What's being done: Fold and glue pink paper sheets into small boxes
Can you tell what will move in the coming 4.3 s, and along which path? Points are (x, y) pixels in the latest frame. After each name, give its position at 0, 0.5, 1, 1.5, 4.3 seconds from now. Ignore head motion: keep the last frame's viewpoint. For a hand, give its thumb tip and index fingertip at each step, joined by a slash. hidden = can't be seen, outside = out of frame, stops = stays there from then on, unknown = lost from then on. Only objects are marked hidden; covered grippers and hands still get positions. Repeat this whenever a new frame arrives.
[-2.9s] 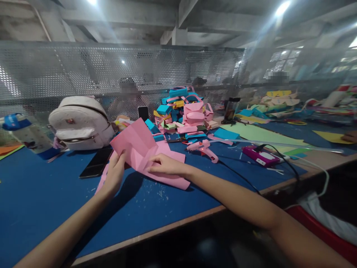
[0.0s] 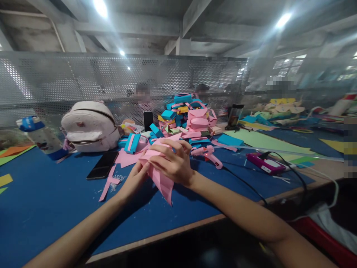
creased pink paper sheet: (159, 165) (158, 152) (159, 152) (157, 151) (154, 143)
left hand: (150, 161)/(157, 158) (148, 160)/(147, 149) (150, 161)/(151, 152) (151, 161)/(147, 144) (140, 153)/(138, 145)
right hand: (151, 160)/(151, 161) (154, 162)/(151, 163) (153, 163)/(150, 164) (152, 161)/(152, 160) (159, 150)/(155, 151)

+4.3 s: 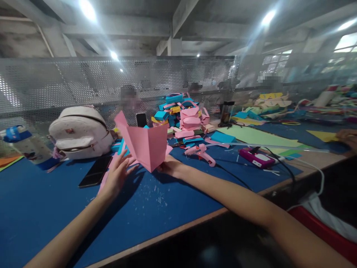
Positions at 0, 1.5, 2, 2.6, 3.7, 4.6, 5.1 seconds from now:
creased pink paper sheet: (146, 146) (128, 152) (133, 150) (131, 151) hidden (139, 160) (139, 159)
pink hot glue gun: (200, 153) (200, 153) (200, 153) (200, 153) (197, 150) (173, 162) (173, 161)
right hand: (151, 153)/(148, 154) (151, 158)/(147, 151) (147, 165)/(148, 163) (149, 159)/(147, 160) (197, 155)/(199, 160) (175, 168)/(183, 174) (174, 168)/(180, 176)

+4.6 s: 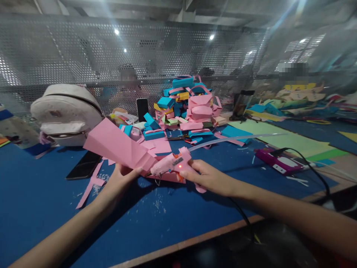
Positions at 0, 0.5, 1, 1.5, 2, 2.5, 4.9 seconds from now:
left hand: (143, 164)/(139, 153) (144, 164)/(141, 154) (146, 165)/(143, 155) (145, 164)/(142, 157) (146, 164)/(143, 156) (146, 164)/(141, 157) (145, 166)/(137, 164)

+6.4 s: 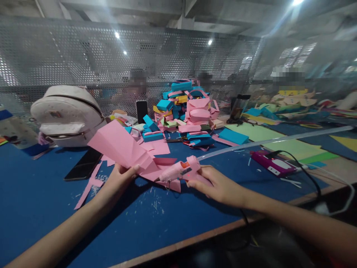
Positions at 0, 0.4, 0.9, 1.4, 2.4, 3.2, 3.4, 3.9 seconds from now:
pink hot glue gun: (184, 170) (190, 159) (193, 145) (191, 150) (191, 144) (195, 148) stops
left hand: (145, 165)/(139, 157) (140, 163)/(134, 162) (134, 160)/(130, 154) (134, 160)/(131, 153) (134, 159)/(132, 159) stops
right hand: (188, 181)/(186, 182) (192, 167)/(192, 173) (192, 148)/(193, 155) (191, 157)/(198, 161) (193, 150)/(195, 154) (200, 152)/(209, 158) (203, 147)/(204, 150) (207, 137)/(206, 139)

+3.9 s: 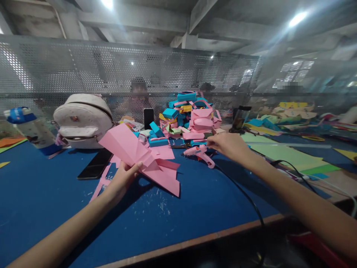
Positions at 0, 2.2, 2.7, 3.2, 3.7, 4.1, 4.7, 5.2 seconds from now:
creased pink paper sheet: (140, 157) (140, 154) (142, 157) (142, 164) (145, 179) (147, 177) (150, 175) (150, 174)
left hand: (145, 161)/(141, 159) (146, 160)/(145, 162) (148, 164)/(142, 148) (125, 148)/(87, 121) (144, 188)/(138, 192) (146, 186)/(149, 189) (149, 187)/(154, 187) (151, 185)/(154, 186)
right hand: (211, 144)/(210, 145) (170, 178)/(168, 174) (161, 200)/(168, 178) (171, 175)/(172, 178) (168, 178)/(169, 179) (162, 180)/(165, 178) (159, 178)/(162, 176) (159, 177)/(162, 176)

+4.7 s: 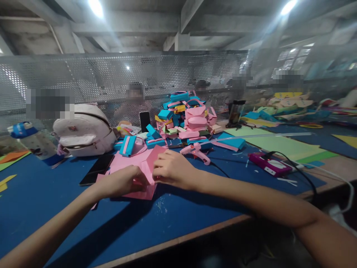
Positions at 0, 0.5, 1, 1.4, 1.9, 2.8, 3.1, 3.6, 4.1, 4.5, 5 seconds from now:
creased pink paper sheet: (145, 177) (145, 176) (145, 161) (142, 169) (144, 178) (148, 177) (149, 178) (146, 155) stops
left hand: (144, 188)/(149, 187) (145, 186)/(149, 187) (147, 174)/(148, 156) (151, 184)/(144, 155) (142, 180)/(139, 184) (154, 186)/(151, 189) (155, 186)/(154, 188) (154, 178)/(153, 170) (149, 175)/(151, 176) stops
right hand: (154, 179)/(156, 177) (153, 178)/(156, 177) (157, 168)/(159, 168) (159, 174)/(160, 174) (158, 182)/(160, 181) (158, 181)/(159, 179) (157, 184)/(159, 182) (162, 169)/(163, 167) stops

